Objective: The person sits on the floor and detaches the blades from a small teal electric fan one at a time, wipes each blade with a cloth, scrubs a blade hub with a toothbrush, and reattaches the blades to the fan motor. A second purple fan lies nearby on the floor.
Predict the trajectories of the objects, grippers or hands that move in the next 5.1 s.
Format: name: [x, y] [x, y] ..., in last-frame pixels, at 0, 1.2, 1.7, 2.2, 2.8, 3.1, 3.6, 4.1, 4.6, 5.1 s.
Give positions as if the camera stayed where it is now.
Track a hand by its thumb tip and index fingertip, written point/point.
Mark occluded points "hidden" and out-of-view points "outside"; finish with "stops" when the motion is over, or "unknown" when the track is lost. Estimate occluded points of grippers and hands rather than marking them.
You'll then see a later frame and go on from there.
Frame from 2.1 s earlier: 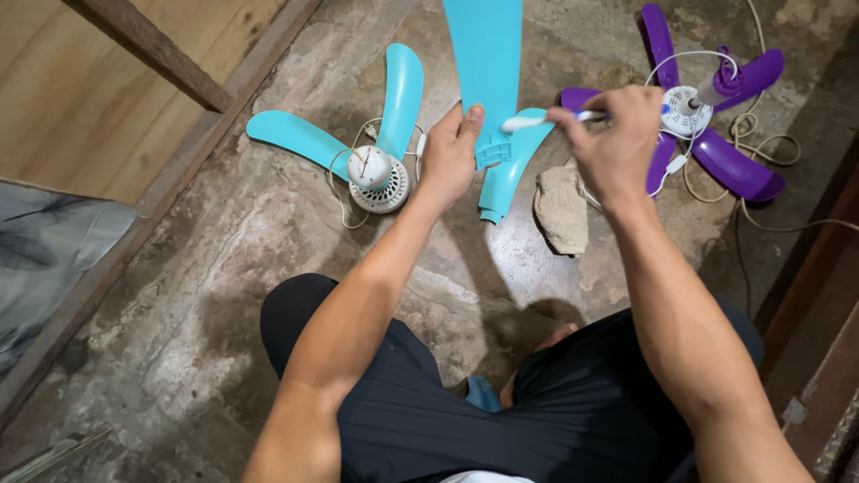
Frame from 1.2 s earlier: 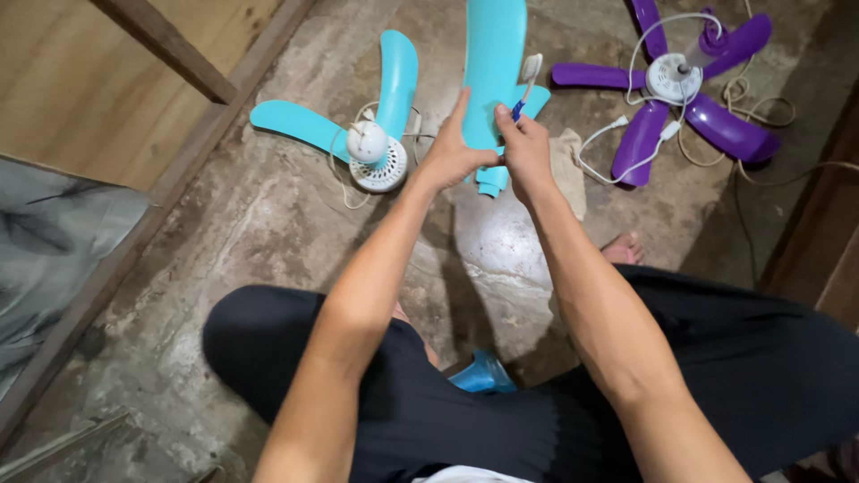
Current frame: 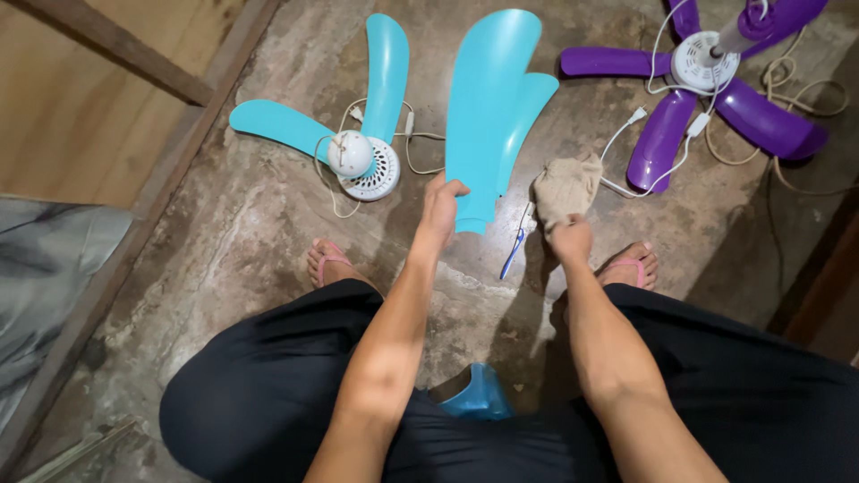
teal fan blade: [482, 118] [473, 167] [540, 171] [506, 170] [491, 84] [427, 115] [461, 117] [510, 176] [488, 161] [470, 152]
beige cloth: [566, 192] [542, 132] [626, 93] [588, 91] [522, 206] [478, 244] [472, 203] [535, 164] [624, 137] [563, 194]
left hand: [462, 189]/[471, 179] [443, 190]/[461, 195] [499, 188]/[503, 218] [474, 194]/[472, 216] [430, 159]/[406, 151] [430, 164]/[424, 148] [450, 173]/[449, 161] [491, 198]/[495, 216] [460, 186]/[460, 197] [459, 191]/[462, 181]
right hand: [564, 219]/[569, 215] [483, 135]/[534, 75] [566, 86]/[630, 33] [528, 101]/[590, 38] [550, 159]/[550, 151] [468, 224]/[471, 213] [540, 163]/[500, 177] [527, 161]/[526, 155] [672, 117]/[640, 108] [465, 154]/[460, 151]

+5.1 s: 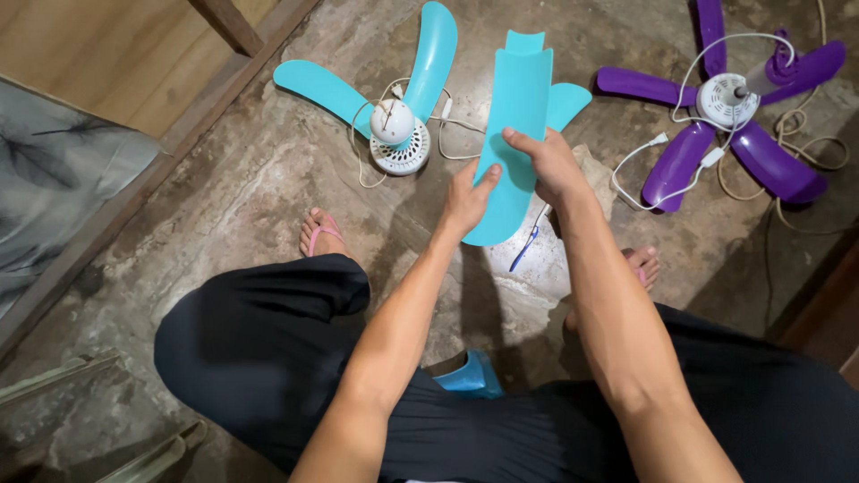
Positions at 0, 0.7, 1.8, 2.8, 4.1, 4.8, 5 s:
teal fan blade: [514, 131] [506, 156] [521, 165] [595, 187] [600, 204] stops
teal and white electric fan: [399, 141] [403, 134] [497, 117] [425, 107] [438, 129] stops
left hand: [497, 166]/[499, 160] [426, 148]/[361, 109] [474, 111]/[426, 97] [387, 88]/[404, 75] [406, 107]/[416, 89] [410, 112]/[416, 87] [412, 113]/[413, 85]
right hand: [511, 131]/[503, 130] [497, 128]/[486, 119] [529, 121]/[510, 112] [515, 222]/[549, 134] [511, 232]/[534, 152] [530, 225]/[539, 150] [529, 226]/[537, 150]

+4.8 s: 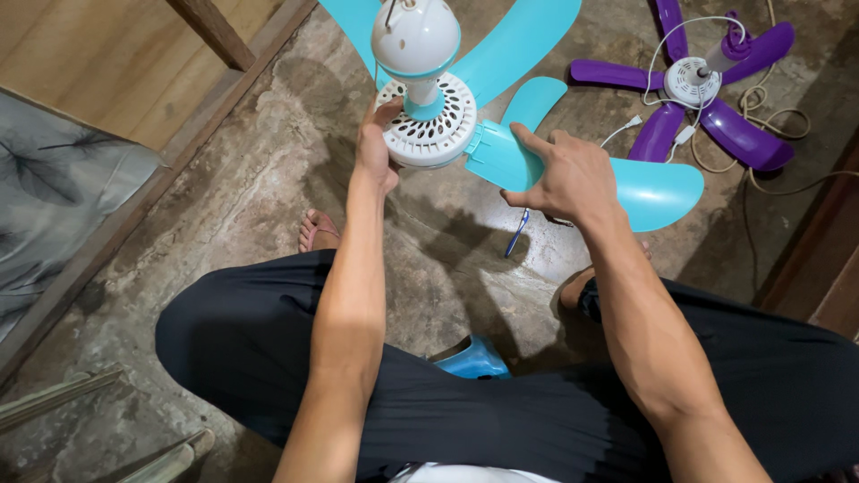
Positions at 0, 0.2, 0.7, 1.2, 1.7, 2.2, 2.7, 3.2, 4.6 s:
teal fan blade: [584, 177] [585, 178] [588, 175] [577, 166] [570, 147] [501, 92] [461, 82] [460, 101] [460, 101]
teal fan blade: [530, 107] [530, 107] [530, 107] [530, 107] [530, 107] [530, 107] [530, 107] [555, 96] [544, 110]
beige cloth: [575, 202] [575, 202] [575, 202] [575, 202] [575, 202] [575, 202] [575, 202] [575, 202] [538, 205]
teal and white electric fan: [427, 117] [427, 116] [430, 116] [431, 110] [416, 115] [393, 129] [388, 138] [404, 135] [396, 142]
left hand: [395, 103]/[399, 81] [397, 103]/[395, 78] [401, 109]/[397, 80] [399, 103]/[384, 93] [433, 149]/[400, 104] [405, 127]/[365, 134] [396, 139]/[355, 150] [401, 166]/[364, 166] [501, 177]/[499, 169]
right hand: [515, 199]/[517, 128] [514, 199]/[515, 127] [517, 200]/[518, 126] [515, 188]/[511, 117] [505, 184]/[491, 114] [504, 160]/[509, 123] [534, 190]/[546, 177] [515, 186]/[526, 193] [572, 187]/[573, 182]

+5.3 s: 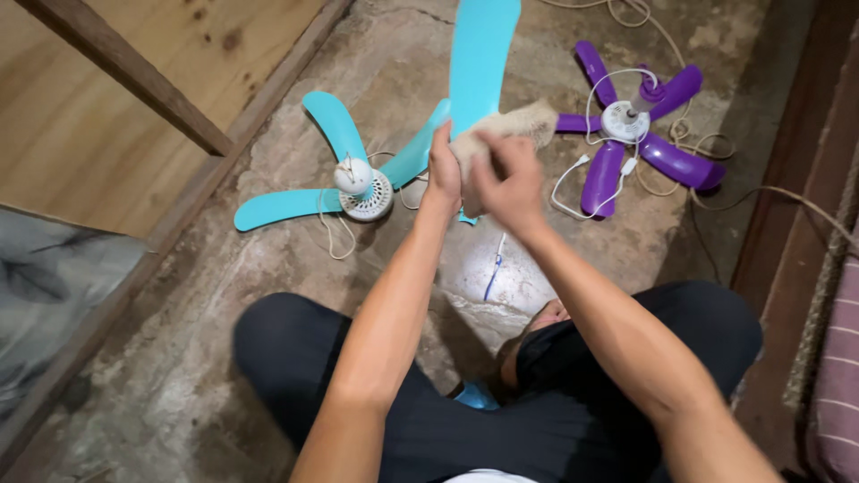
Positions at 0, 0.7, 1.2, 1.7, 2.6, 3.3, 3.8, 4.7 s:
teal fan blade: [476, 87] [478, 51] [441, 53] [450, 65] [468, 77] [480, 108] [489, 111] [479, 88]
beige cloth: [501, 145] [492, 106] [471, 119] [536, 84] [491, 127] [496, 136] [544, 105] [486, 148]
left hand: [444, 114]/[476, 110] [437, 121]/[458, 134] [418, 121]/[453, 121] [431, 110]/[471, 115] [435, 127]/[455, 134] [462, 153]/[465, 170] [476, 159]/[479, 172] [451, 142]/[450, 166]
right hand: [481, 161]/[484, 132] [458, 131]/[461, 74] [445, 160]/[445, 118] [577, 69]/[546, 60] [451, 157]/[460, 109] [490, 129]/[494, 120] [543, 90]/[542, 89] [474, 145]/[482, 128]

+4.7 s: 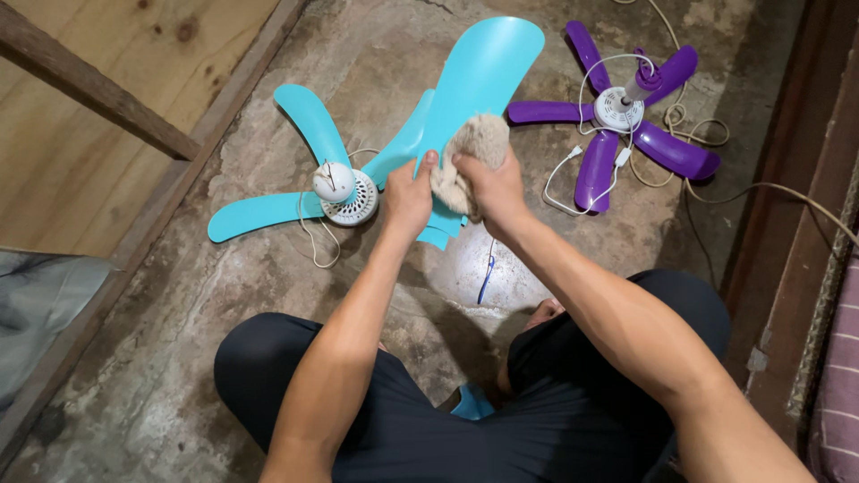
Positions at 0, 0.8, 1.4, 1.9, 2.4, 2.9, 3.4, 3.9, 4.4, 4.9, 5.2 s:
teal fan blade: [466, 118] [474, 131] [475, 125] [437, 127] [429, 171] [425, 147] [431, 142] [398, 143] [452, 165] [430, 174] [434, 182]
beige cloth: [472, 161] [470, 170] [482, 151] [488, 173] [508, 165] [563, 106] [480, 163] [463, 156] [538, 157] [516, 164] [516, 163]
left hand: [434, 154]/[433, 177] [436, 161]/[446, 177] [439, 150]/[441, 175] [436, 150]/[390, 97] [439, 203]/[439, 137] [441, 182]/[389, 133] [444, 163]/[451, 143] [406, 143]/[428, 135] [459, 198]/[418, 160] [438, 201]/[411, 164] [439, 220]/[417, 170]
right hand: [459, 158]/[467, 137] [457, 171]/[465, 154] [472, 139]/[477, 129] [481, 191]/[473, 153] [502, 187]/[491, 149] [605, 78]/[552, 71] [505, 125]/[465, 132] [495, 154]/[482, 145] [562, 103]/[546, 109] [511, 137]/[513, 117] [512, 128]/[504, 143]

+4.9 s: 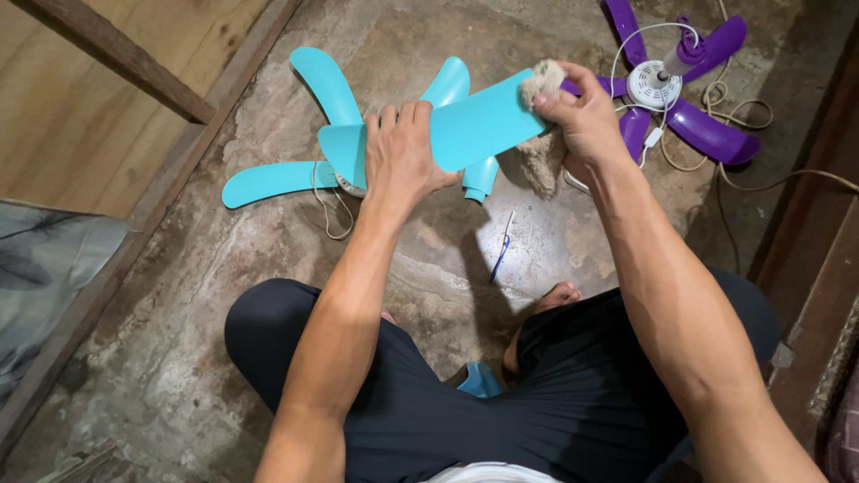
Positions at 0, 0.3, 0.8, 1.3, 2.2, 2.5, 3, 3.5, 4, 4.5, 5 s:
teal fan blade: [450, 134] [453, 143] [446, 146] [444, 142] [395, 169] [394, 168] [393, 168] [402, 171] [393, 162] [388, 149] [395, 163]
beige cloth: [544, 127] [543, 127] [535, 155] [534, 155] [504, 131] [506, 144] [513, 145] [514, 149] [510, 151] [512, 154] [512, 165]
left hand: [457, 165]/[429, 123] [457, 185]/[435, 130] [445, 179]/[428, 126] [444, 179]/[429, 118] [478, 168]/[469, 87] [481, 177]/[482, 101] [480, 182]/[490, 105] [481, 187]/[490, 104] [476, 180]/[489, 100] [473, 165]/[491, 93] [481, 173]/[484, 89]
right hand: [541, 97]/[544, 74] [542, 87]/[532, 104] [533, 101]/[523, 111] [533, 111]/[525, 117] [502, 133]/[493, 119] [505, 143]/[503, 131] [506, 146]/[510, 142] [506, 143]/[514, 147] [503, 149]/[504, 148] [507, 150]/[504, 155] [518, 120]/[503, 136]

